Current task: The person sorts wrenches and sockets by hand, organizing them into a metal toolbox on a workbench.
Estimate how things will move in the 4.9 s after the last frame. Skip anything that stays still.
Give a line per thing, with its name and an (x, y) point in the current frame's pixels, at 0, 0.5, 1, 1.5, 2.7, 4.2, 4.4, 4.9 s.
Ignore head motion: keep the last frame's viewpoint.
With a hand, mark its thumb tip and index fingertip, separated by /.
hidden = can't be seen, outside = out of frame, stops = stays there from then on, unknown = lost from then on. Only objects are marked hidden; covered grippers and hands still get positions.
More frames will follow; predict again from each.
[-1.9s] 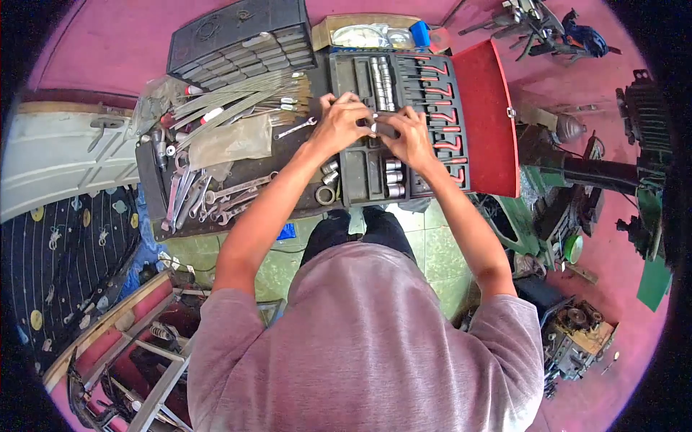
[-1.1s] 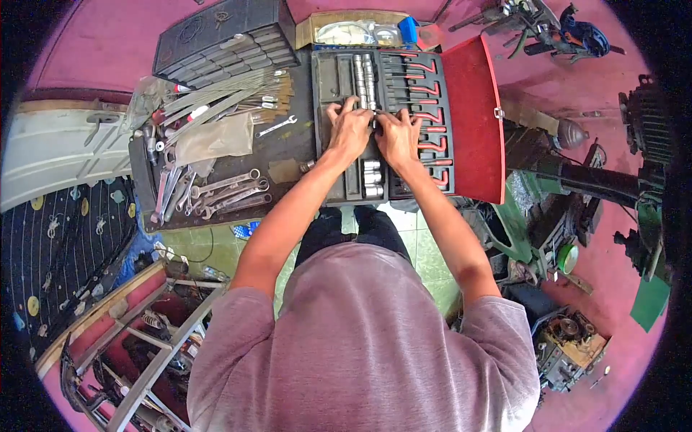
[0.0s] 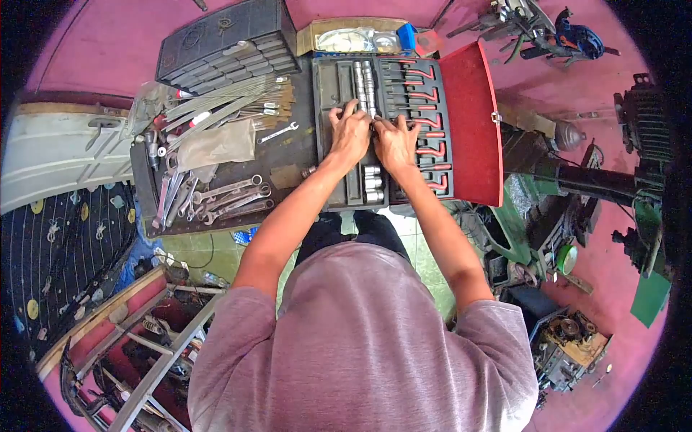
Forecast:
chrome socket: (308, 172) (306, 171) (304, 170) (306, 174) (349, 131) (369, 125) stops
left hand: (364, 128)/(367, 123) (353, 133)/(355, 128) (296, 176)/(300, 169) (298, 180)/(302, 172) (341, 143)/(341, 136) (358, 134)/(361, 124) (358, 133)/(362, 126) (353, 139)/(356, 135)
right hand: (381, 138)/(375, 122) (366, 137)/(366, 126) (312, 180)/(313, 174) (313, 181)/(314, 175) (357, 148)/(356, 133) (376, 132)/(375, 124) (379, 131)/(374, 125) (370, 136)/(366, 128)

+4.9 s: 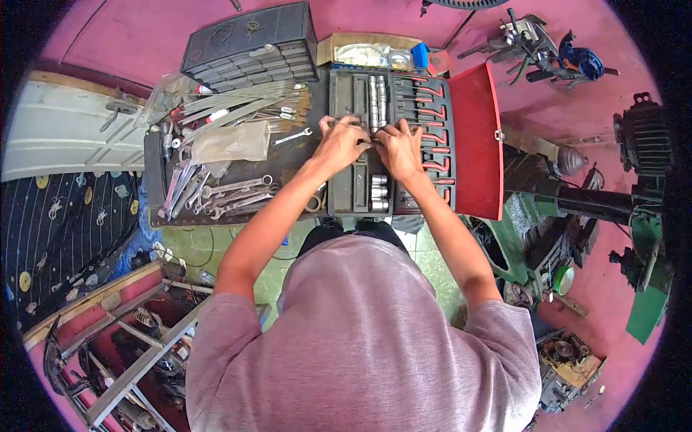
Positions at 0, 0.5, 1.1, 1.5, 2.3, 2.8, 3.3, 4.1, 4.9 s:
chrome socket: hidden (317, 186) (318, 186) (329, 173) (379, 152) (381, 151) (373, 150) hidden hidden
left hand: (364, 148)/(367, 144) (310, 190)/(316, 181) (309, 194)/(317, 183) (320, 184)/(322, 173) (374, 164)/(379, 155) (373, 160)/(379, 153) (365, 165)/(369, 154) (256, 205)/(255, 199) (257, 196)/(256, 191)
right hand: (380, 146)/(377, 138) (326, 193)/(326, 190) (322, 198)/(323, 193) (334, 187)/(333, 175) (387, 165)/(386, 152) (387, 165)/(387, 153) (377, 165)/(377, 156) (267, 203)/(265, 196) (259, 191)/(255, 185)

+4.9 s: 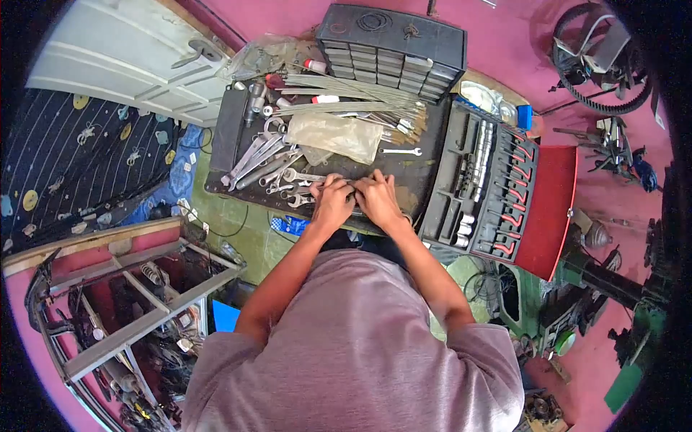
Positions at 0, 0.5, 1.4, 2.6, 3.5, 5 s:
large flat ring wrench: hidden hidden (255, 146) (342, 163) (369, 170) (355, 170)
brown sandpaper piece: (405, 200) (405, 200) (405, 200) (405, 200) (396, 197) (366, 172)
left hand: (351, 199)/(351, 192) (306, 169)/(304, 164) (247, 162)/(249, 158) (331, 176)/(333, 168) (381, 194)/(385, 185) (329, 179)/(328, 175)
right hand: (359, 195)/(355, 187) (312, 169)/(304, 156) (263, 145)/(257, 145) (361, 176)/(351, 163) (405, 201)/(408, 190) (371, 180)/(364, 167)

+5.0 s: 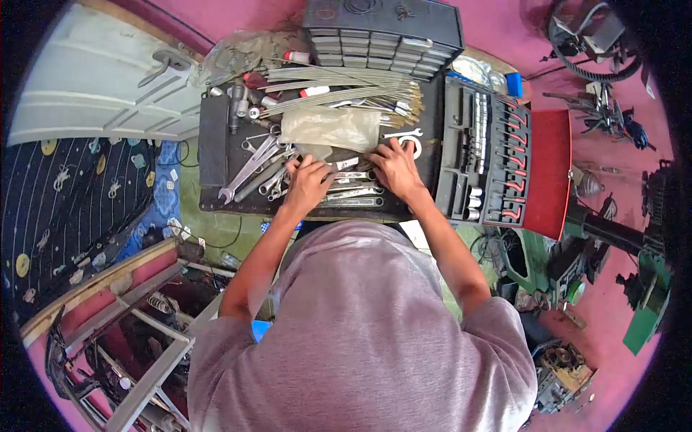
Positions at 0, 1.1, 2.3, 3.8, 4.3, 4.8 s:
brown sandpaper piece: (371, 161) (347, 162) (355, 159) (334, 168) (360, 162) (357, 160)
right hand: (378, 169)/(369, 157) (351, 174)/(340, 165) (368, 171)/(358, 163) (344, 178)/(332, 170) (372, 171)/(360, 163) (362, 169)/(353, 162)

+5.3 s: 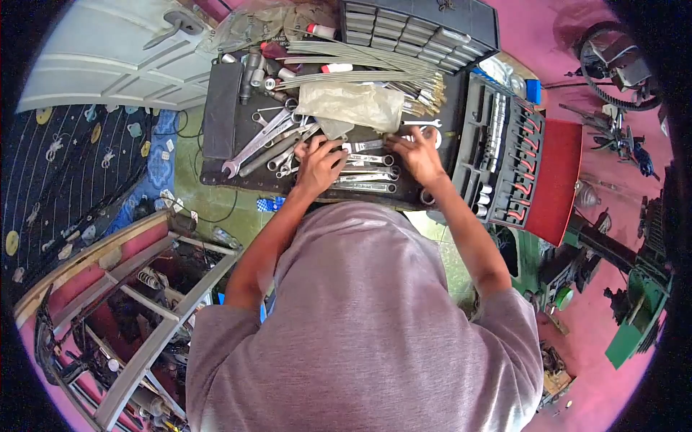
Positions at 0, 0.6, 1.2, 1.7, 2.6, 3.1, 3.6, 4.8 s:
brown sandpaper piece: (389, 141) (391, 141) (385, 141) (390, 137) (416, 139) (438, 142) (449, 140) (448, 141)
right hand: (400, 153)/(387, 143) (402, 153)/(388, 144) (396, 155)/(385, 147) (402, 151)/(387, 140) (420, 158)/(415, 141) (444, 156)/(434, 142) (450, 153)/(448, 144) (452, 149)/(448, 140)

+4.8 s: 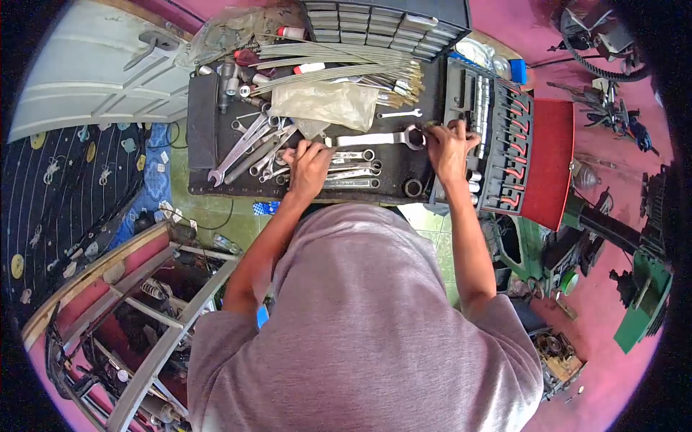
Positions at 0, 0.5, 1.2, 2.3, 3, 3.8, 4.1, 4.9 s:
brown sandpaper piece: (428, 130) (345, 142) (337, 136) (343, 140) (339, 142) (348, 142) (357, 142) (376, 141)
left hand: (330, 157)/(334, 152) (323, 154)/(327, 149) (321, 154)/(325, 151) (321, 150)/(325, 151) (323, 148)/(327, 146) (328, 149)/(329, 146) (329, 149)/(328, 146) (347, 151)/(347, 146)
right hand: (432, 138)/(428, 129) (355, 154)/(342, 143) (349, 154)/(336, 145) (358, 155)/(341, 143) (352, 150)/(337, 145) (363, 154)/(349, 145) (370, 158)/(356, 143) (391, 149)/(381, 139)

